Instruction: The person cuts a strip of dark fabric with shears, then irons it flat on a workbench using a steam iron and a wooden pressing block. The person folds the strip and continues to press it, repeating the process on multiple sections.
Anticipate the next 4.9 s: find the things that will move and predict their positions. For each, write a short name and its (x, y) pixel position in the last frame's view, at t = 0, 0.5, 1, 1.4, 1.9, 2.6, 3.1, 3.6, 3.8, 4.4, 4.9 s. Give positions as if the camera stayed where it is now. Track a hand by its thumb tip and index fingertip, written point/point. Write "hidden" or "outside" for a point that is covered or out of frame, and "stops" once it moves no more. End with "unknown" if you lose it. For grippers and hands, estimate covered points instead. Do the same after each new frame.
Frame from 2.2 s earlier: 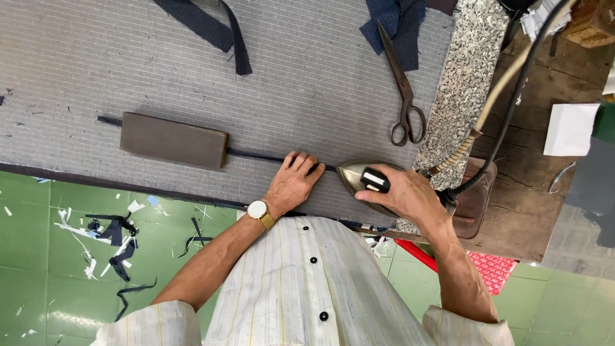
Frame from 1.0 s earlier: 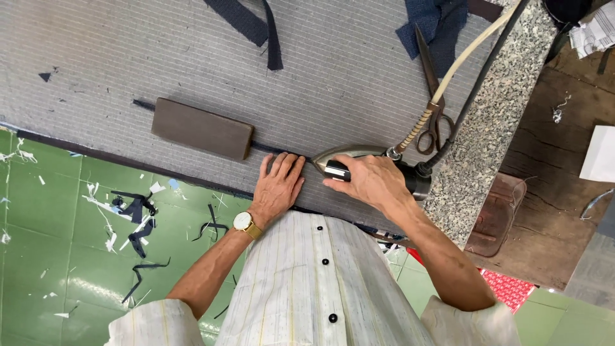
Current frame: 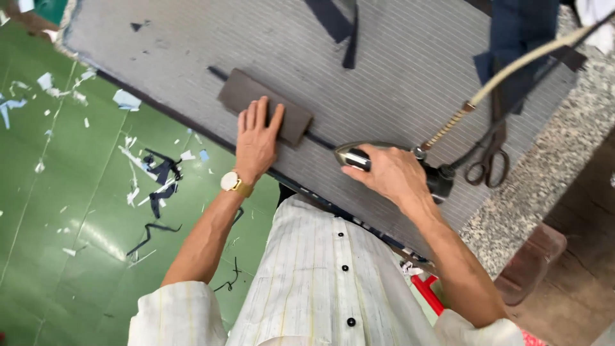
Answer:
steam iron: (392, 169) (377, 166) (370, 167) (376, 160) (367, 153) (330, 133) (325, 133) (351, 151) (361, 158) (373, 165) (376, 168)
dark wooden pressing block: (265, 107) (258, 108) (256, 109) (260, 108) (261, 106) (231, 85) (230, 85) (245, 96) (260, 105) (278, 117) (281, 121)
left hand: (267, 135)/(281, 106) (257, 124)/(274, 102) (260, 120)/(274, 96) (259, 132)/(278, 98) (259, 131)/(278, 95) (229, 111)/(246, 74) (228, 111)/(244, 71) (242, 122)/(259, 83) (257, 131)/(275, 93) (274, 142)/(293, 105) (277, 145)/(296, 106)
right hand: (348, 173)/(359, 154) (339, 174)/(355, 155) (338, 173)/(357, 153) (341, 171)/(354, 157) (327, 162)/(337, 143) (289, 137)/(300, 125) (282, 133)/(298, 126) (309, 149)/(324, 146) (319, 155)/(334, 152) (330, 160)/(343, 154) (333, 163)/(347, 160)

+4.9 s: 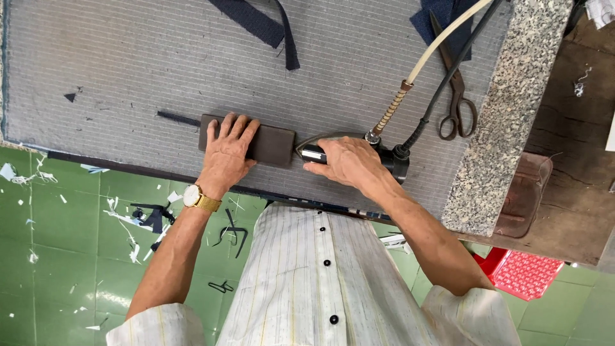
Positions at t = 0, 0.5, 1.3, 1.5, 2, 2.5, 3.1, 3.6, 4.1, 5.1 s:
steam iron: (352, 158) (381, 163) (413, 169) (418, 170) (428, 174) (439, 179) (448, 183) (460, 188) (458, 190) (569, 217)
dark wooden pressing block: (247, 141) (273, 145) (291, 146) (291, 146) (312, 149) (326, 151) (339, 154) (350, 154) stops
left hand: (252, 164)/(257, 122) (275, 168)/(283, 128) (293, 168)/(302, 128) (294, 169)/(303, 128) (313, 172)/(324, 133) (325, 174)/(338, 135) (339, 175)/(352, 137) (349, 177)/(364, 138) (351, 178)/(366, 138) (354, 176)/(368, 139)
right hand: (309, 168)/(322, 159) (341, 173)/(351, 164) (376, 179)/(382, 167) (380, 180)/(385, 167) (392, 182)/(398, 169) (402, 185)/(407, 173) (414, 187)/(419, 176) (422, 188)/(431, 180) (423, 190)/(433, 182) (579, 187)/(580, 210)

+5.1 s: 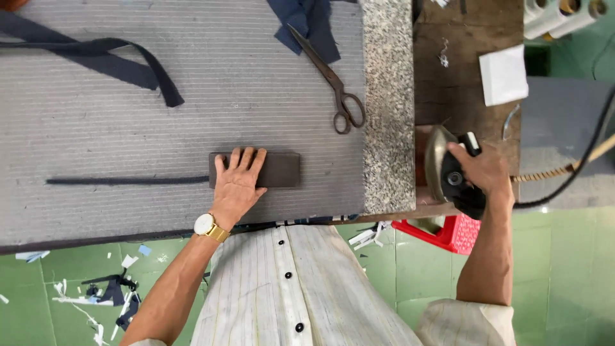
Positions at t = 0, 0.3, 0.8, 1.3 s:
steam iron: (454, 171) (443, 159) (439, 156) (439, 156)
dark wooden pressing block: (255, 170) (257, 170) (254, 169) (248, 99)
left hand: (264, 189)/(262, 151) (265, 189)/(263, 151) (262, 189)/(261, 150) (193, 163)/(192, 146)
right hand: (450, 143)/(462, 162) (444, 131)/(457, 148) (441, 188)/(478, 159) (435, 185)/(477, 156)

